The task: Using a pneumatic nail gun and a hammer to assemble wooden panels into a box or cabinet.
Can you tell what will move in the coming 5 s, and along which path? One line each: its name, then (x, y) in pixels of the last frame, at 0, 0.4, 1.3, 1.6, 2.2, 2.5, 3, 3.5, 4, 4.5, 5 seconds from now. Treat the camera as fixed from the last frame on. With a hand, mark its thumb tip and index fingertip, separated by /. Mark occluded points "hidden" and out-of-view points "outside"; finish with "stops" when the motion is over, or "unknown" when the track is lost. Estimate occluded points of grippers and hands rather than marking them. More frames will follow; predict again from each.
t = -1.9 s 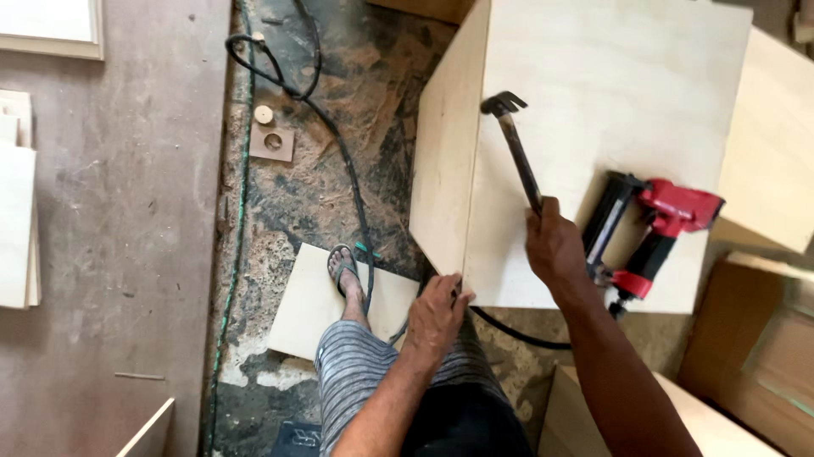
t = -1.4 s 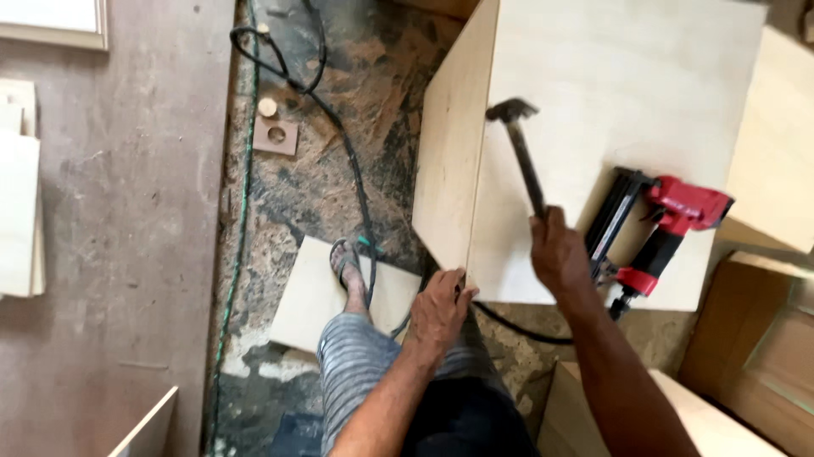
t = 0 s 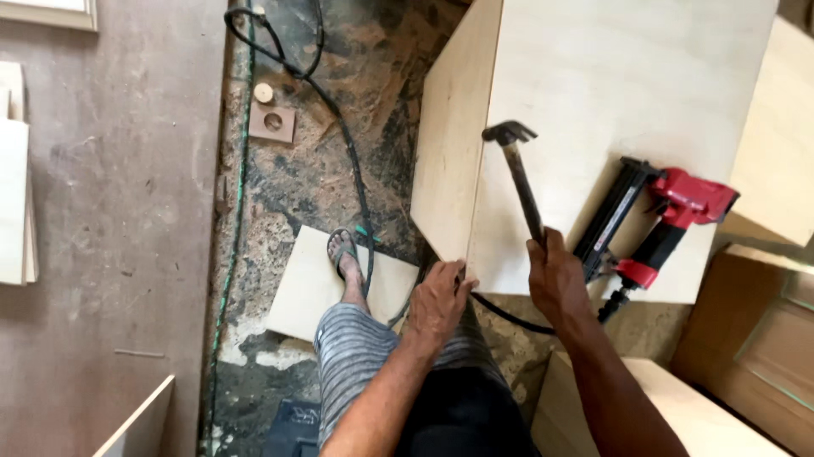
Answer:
claw hammer: (523, 188) (526, 211) (528, 228) (569, 263) (518, 248) (518, 259) (522, 267) (516, 272) (513, 283) (565, 326) (554, 307)
right hand: (531, 242)/(536, 236) (533, 281)/(536, 275) (531, 287)/(537, 280) (550, 304)/(557, 290) (526, 308)/(531, 290) (526, 322)/(524, 312) (533, 325)/(529, 322) (518, 325)/(529, 308) (521, 334)/(524, 322) (540, 346)/(548, 344) (543, 357)/(542, 358)

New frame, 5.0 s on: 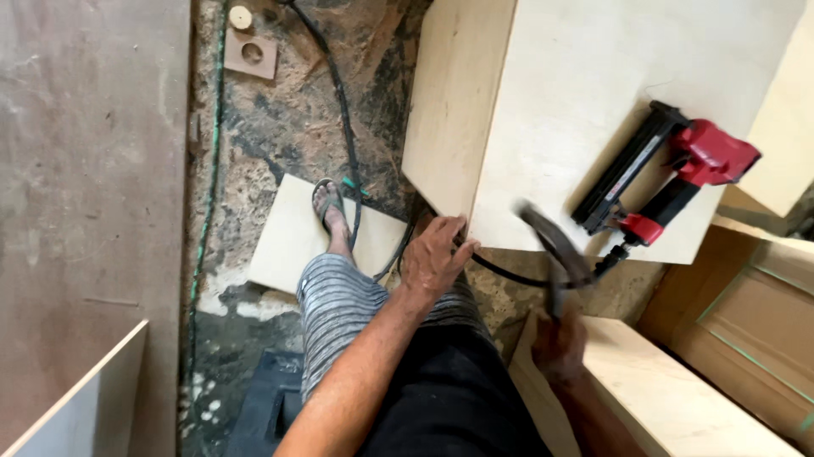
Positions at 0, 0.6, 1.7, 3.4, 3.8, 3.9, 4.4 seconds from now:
claw hammer: (557, 267) (557, 287) (537, 318) (566, 263) (540, 287) (562, 302) (654, 312)
left hand: (477, 242)/(463, 218) (475, 247)/(462, 220) (468, 257)/(461, 223) outside/(504, 4) outside (560, 14)/outside (522, 220)/(512, 172)
right hand: (542, 316)/(540, 317) (541, 326)/(554, 321) (530, 329)/(525, 295) (569, 314)/(574, 299) (554, 350)/(554, 331) (573, 353)/(579, 333) (646, 348)/(638, 342)

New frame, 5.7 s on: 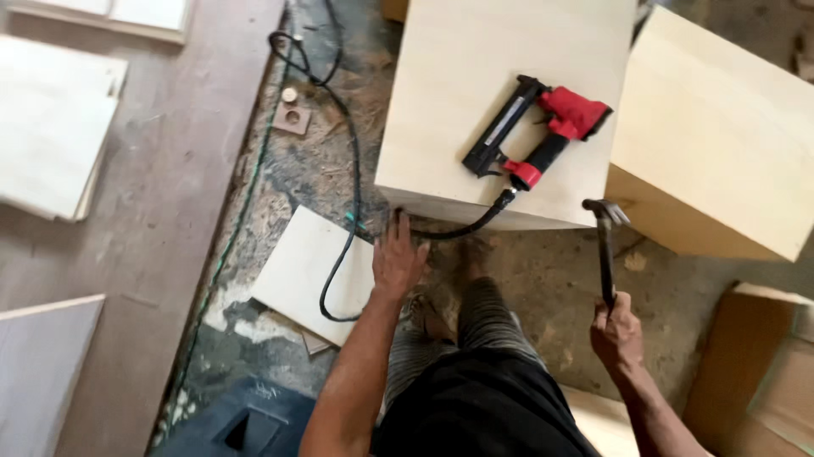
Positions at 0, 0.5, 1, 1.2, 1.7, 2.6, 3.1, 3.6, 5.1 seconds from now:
claw hammer: (605, 256) (635, 198) (656, 91) (658, 49) (688, 6) (705, 115) (547, 163) (504, 189) hidden
red and black pneumatic nail gun: (537, 132) (537, 132) (537, 132) (537, 132) (537, 132) (537, 132) (537, 132) (537, 132) (563, 121)
left hand: (430, 244)/(404, 215) (426, 250)/(405, 231) (444, 221)/(425, 182) (450, 218)/(424, 181) (472, 189)/(438, 182) (489, 208)/(449, 198) (519, 195)/(474, 188) (512, 220)/(493, 203) (597, 202)/(585, 201)
right hand: (603, 301)/(608, 298) (641, 249)/(647, 248) (668, 136)/(673, 139) (666, 97)/(671, 101) (686, 52)/(686, 65) (688, 146)/(688, 154) (592, 187)/(581, 168) (550, 211)/(551, 198) (599, 179)/(590, 169)

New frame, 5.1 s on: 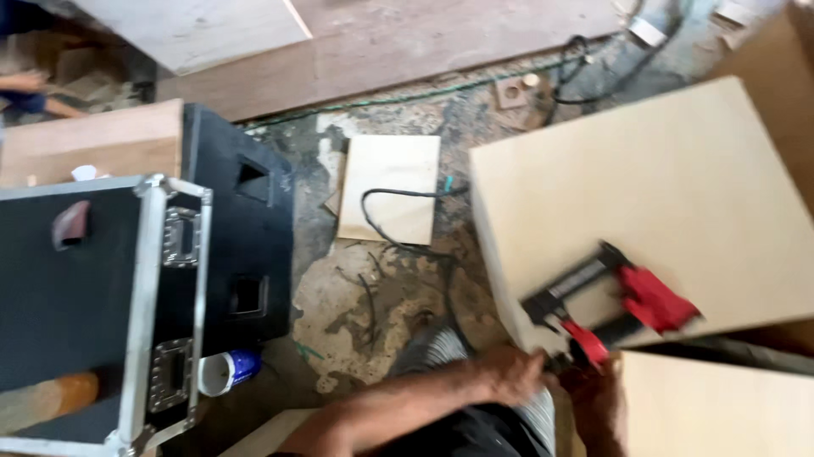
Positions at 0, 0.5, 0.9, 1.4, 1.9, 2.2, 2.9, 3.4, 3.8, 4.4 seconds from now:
red and black pneumatic nail gun: (610, 305) outside outside outside outside outside stops
open-sided plywood box: (636, 216) (636, 216) (636, 216) (636, 216) (636, 216) (644, 229) (686, 320) (652, 300) (627, 275) (582, 141)
left hand: (543, 361)/(539, 352) (493, 436)/(494, 420) (374, 378)/(368, 363) (383, 399)/(378, 389) (453, 261)/(439, 255) (514, 148)/(495, 135) (545, 261)/(566, 223) (525, 266)/(540, 236) (466, 245)/(484, 254) (448, 158)/(463, 163)
right hand: (576, 372)/(582, 360) outside outside outside outside/(709, 456) (610, 351)/(598, 352) outside (811, 233)/outside (774, 173)/(802, 201) (799, 132)/(812, 137)

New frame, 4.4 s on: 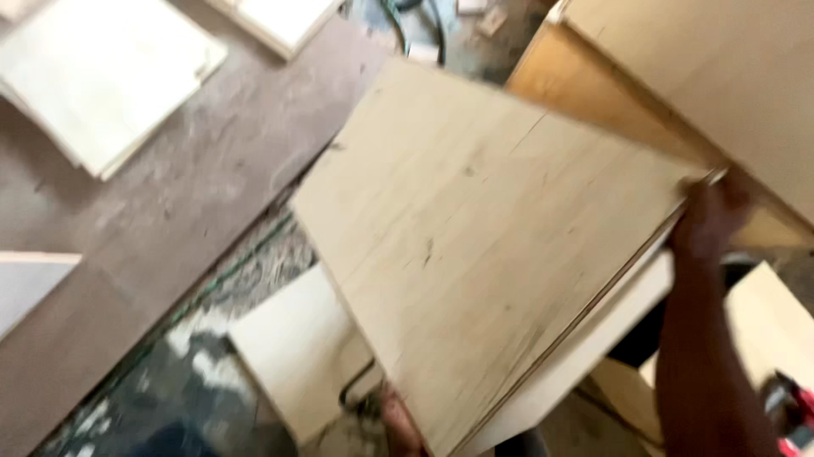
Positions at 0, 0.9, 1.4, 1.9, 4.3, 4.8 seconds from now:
open-sided plywood box: (490, 254) (473, 231) (474, 232) (524, 276) hidden hidden
left hand: (387, 379)/(399, 359) (431, 307)/(434, 303) (344, 213)/(310, 209) (436, 326)/(434, 315) unknown
right hand: (686, 185)/(703, 190) (527, 315)/(557, 303) unknown

